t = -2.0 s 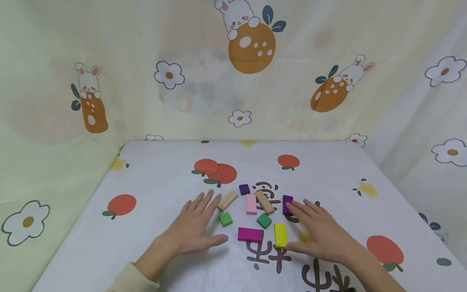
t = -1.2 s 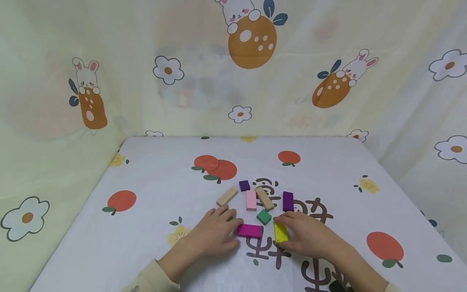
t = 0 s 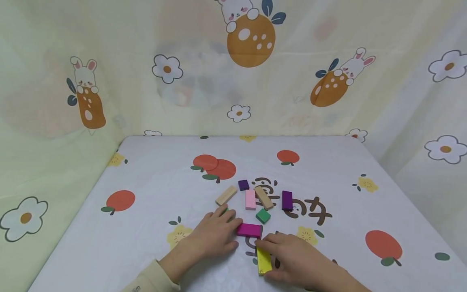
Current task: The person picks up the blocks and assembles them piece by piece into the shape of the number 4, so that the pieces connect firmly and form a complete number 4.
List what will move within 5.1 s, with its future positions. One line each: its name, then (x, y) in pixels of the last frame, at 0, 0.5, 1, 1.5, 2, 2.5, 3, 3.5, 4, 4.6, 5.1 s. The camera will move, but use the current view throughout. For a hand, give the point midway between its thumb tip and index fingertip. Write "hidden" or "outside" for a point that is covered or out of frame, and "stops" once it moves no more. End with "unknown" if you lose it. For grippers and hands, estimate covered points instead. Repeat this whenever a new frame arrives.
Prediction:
magenta rectangular block: (249, 230) (249, 230) (249, 230) (249, 230) (249, 230) (241, 229) (242, 226) (244, 228) (250, 230) (259, 230) (261, 235)
left hand: (248, 230) (248, 230) (249, 229) (249, 232) (272, 285) (274, 286) (274, 288) stops
right hand: (264, 258) (264, 261) (263, 262) (268, 248) (261, 228) (250, 229) (249, 225) (248, 224) (252, 229) (260, 229) (263, 235)

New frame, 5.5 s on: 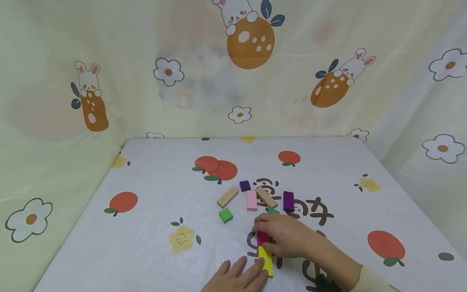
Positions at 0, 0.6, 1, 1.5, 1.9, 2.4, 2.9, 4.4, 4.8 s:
dark green square block: (273, 211) (273, 211) (273, 214) (272, 217) (271, 216) (263, 213) stops
left hand: (277, 289) (276, 290) (275, 290) (277, 276) (277, 276) (277, 276) (277, 275) (276, 261) (276, 239)
right hand: (264, 237) (265, 239) (271, 227) (276, 217) (275, 214) (267, 213) (266, 218) (268, 212) (283, 199)

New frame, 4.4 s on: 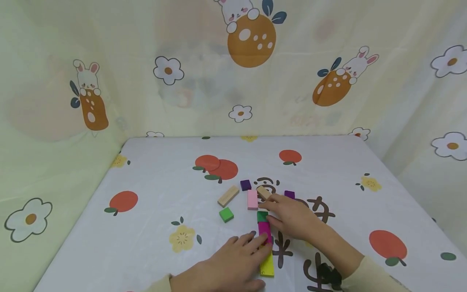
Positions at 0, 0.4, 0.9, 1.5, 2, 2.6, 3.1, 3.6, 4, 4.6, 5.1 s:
long purple block: (290, 195) (287, 202) (288, 198) (287, 199) (279, 202) (274, 210) (274, 217) stops
left hand: (277, 261) (278, 239) unknown
right hand: (270, 212) (284, 198) (289, 196) (289, 197) (281, 199) (276, 208) (275, 212) (275, 215) (275, 216) (274, 217) (275, 222)

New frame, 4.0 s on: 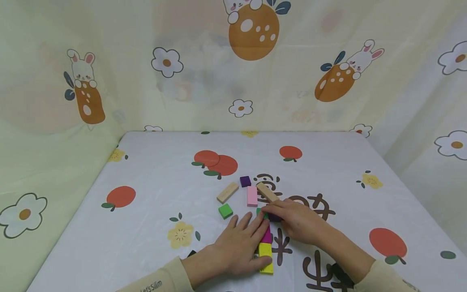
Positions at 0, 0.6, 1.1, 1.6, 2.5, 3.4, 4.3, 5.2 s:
right hand: (276, 213) (275, 215) (275, 219) (267, 237) (266, 243) stops

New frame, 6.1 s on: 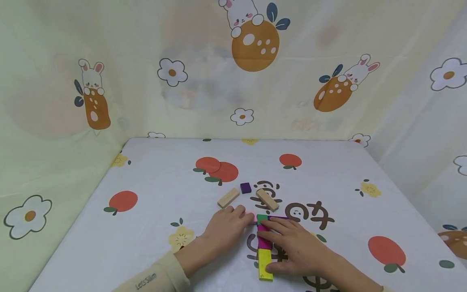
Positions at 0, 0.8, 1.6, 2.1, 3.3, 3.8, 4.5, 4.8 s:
left hand: (256, 219) (257, 222) (268, 232) (270, 236) stops

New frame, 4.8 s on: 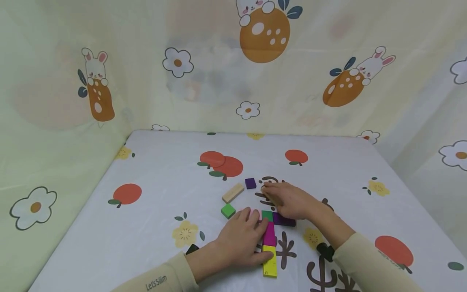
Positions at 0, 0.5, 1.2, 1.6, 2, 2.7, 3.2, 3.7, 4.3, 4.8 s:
right hand: (275, 196) (275, 196) (272, 196) (268, 196) (267, 196) (268, 198) (268, 199) (270, 203) (273, 212) (272, 220)

